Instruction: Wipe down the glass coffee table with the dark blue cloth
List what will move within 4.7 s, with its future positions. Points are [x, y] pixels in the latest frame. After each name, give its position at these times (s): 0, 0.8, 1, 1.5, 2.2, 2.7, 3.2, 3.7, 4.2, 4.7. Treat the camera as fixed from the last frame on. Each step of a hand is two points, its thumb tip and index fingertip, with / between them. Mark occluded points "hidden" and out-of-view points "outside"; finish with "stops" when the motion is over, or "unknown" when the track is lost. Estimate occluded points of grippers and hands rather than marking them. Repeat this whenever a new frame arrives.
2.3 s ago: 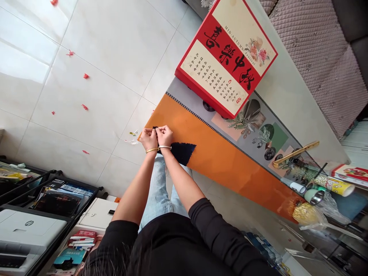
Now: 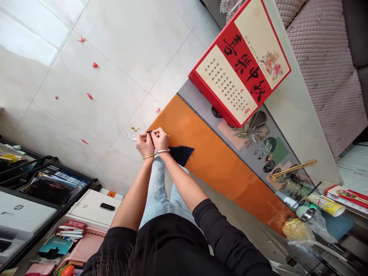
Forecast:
dark blue cloth: [177, 154] [178, 145] [170, 136] [168, 138] [172, 139] [173, 139] [174, 136] [174, 138] [172, 137] [161, 138]
left hand: [150, 134]/[149, 138] [163, 118]/[162, 119] [168, 103]/[167, 104] [172, 116]/[172, 115] [177, 102]/[176, 105] [177, 103]/[175, 106] [178, 100]/[177, 103] [177, 101]/[176, 104] [176, 99]/[174, 101] [176, 124]/[174, 127]
right hand: [152, 132]/[154, 136] [157, 134]/[164, 121] [164, 119]/[169, 106] [168, 130]/[173, 117] [181, 104]/[179, 106] [180, 104]/[179, 106] [182, 101]/[180, 103] [181, 102]/[180, 105] [180, 101]/[178, 102] [179, 126]/[178, 129]

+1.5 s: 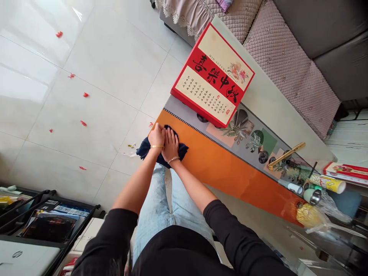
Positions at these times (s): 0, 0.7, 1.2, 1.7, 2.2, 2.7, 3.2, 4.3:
dark blue cloth: [163, 150] [166, 150] [167, 150] [167, 146] [168, 148] [166, 148] [156, 151] [167, 141]
left hand: [163, 129]/[163, 128] [165, 116]/[164, 119] [165, 116]/[164, 119] [166, 114]/[164, 117] [165, 115]/[164, 118] [163, 114]/[162, 116] [168, 135]/[166, 138] [164, 103]/[163, 106]
right hand: [161, 142]/[164, 130] [168, 117]/[167, 119] [168, 118]/[167, 119] [169, 114]/[168, 116] [169, 115]/[168, 118] [167, 114]/[166, 116] [171, 136]/[170, 139] [168, 104]/[167, 106]

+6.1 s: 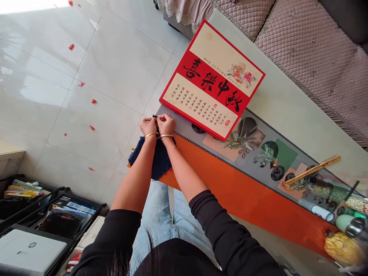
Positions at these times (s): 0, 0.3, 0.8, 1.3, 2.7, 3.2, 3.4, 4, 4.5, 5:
dark blue cloth: [159, 156] [158, 155] [157, 154] [156, 157] [146, 161] [157, 151] [158, 153] [158, 168] [167, 178] [175, 173]
left hand: [155, 116]/[152, 119] [154, 117]/[152, 120] [154, 113]/[152, 117] [152, 119]/[150, 121] [156, 140]/[155, 143] [158, 111]/[157, 114] [160, 112]/[158, 115] [176, 157]/[174, 159] [184, 175]/[184, 177] [177, 148]/[175, 151]
right hand: [159, 118]/[158, 119] [159, 118]/[157, 119] [158, 116]/[157, 117] [156, 119]/[156, 121] [157, 152]/[157, 141] [158, 122]/[160, 111] [158, 125]/[160, 113] [174, 167]/[175, 158] [184, 183]/[186, 173] [176, 157]/[177, 147]

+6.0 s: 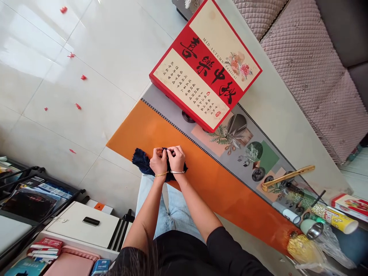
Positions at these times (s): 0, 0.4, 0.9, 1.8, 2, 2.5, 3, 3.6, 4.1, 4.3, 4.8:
dark blue cloth: [151, 163] [159, 165] [162, 163] [164, 164] [164, 165] [165, 164] [164, 164] [163, 162] [162, 158] [151, 162] [163, 162]
left hand: [164, 150]/[163, 151] [162, 140]/[161, 143] [160, 131]/[159, 133] [162, 132]/[161, 135] [162, 133]/[161, 135] [162, 134]/[161, 137] [161, 134]/[160, 136] [161, 134]/[160, 136] [160, 126]/[159, 127] [169, 149]/[167, 152] [167, 131]/[165, 133]
right hand: [169, 149]/[167, 150] [166, 140]/[165, 141] [164, 130]/[163, 132] [166, 131]/[165, 132] [166, 132]/[166, 133] [166, 134]/[165, 135] [165, 133]/[164, 134] [165, 132]/[164, 134] [166, 124]/[164, 127] [172, 149]/[172, 152] [170, 132]/[169, 133]

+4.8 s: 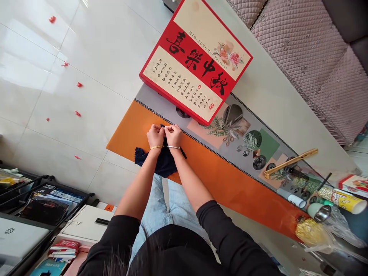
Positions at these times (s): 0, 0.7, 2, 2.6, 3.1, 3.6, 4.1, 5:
dark blue cloth: [163, 159] [154, 161] [154, 163] [156, 162] [165, 156] [159, 158] [152, 136] [172, 155]
left hand: [163, 129]/[162, 131] [169, 143]/[167, 146] [172, 153]/[170, 156] [174, 151]/[173, 153] [165, 123]/[165, 123] [184, 138]/[183, 138] [143, 95]/[141, 96] [175, 139]/[179, 131]
right hand: [167, 129]/[166, 131] [172, 143]/[171, 145] [175, 153]/[174, 155] [178, 150]/[177, 152] [170, 120]/[169, 123] [178, 149]/[183, 139] [145, 112]/[144, 96] [175, 139]/[176, 127]

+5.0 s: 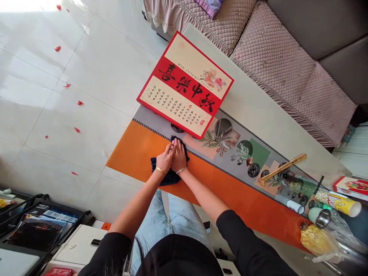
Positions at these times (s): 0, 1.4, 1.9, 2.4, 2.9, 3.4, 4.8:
dark blue cloth: [170, 169] [147, 147] [152, 153] [153, 154] [150, 152] [148, 158] [150, 156]
left hand: [172, 153]/[175, 145] [141, 126]/[140, 113] [164, 152]/[165, 139] [154, 144]/[153, 131] [148, 132]/[145, 119] [157, 159]/[156, 146] [146, 132]/[144, 119]
right hand: [171, 153]/[172, 141] [137, 129]/[137, 115] [162, 153]/[161, 141] [151, 145]/[151, 132] [146, 135]/[144, 121] [157, 159]/[155, 147] [147, 133]/[144, 122]

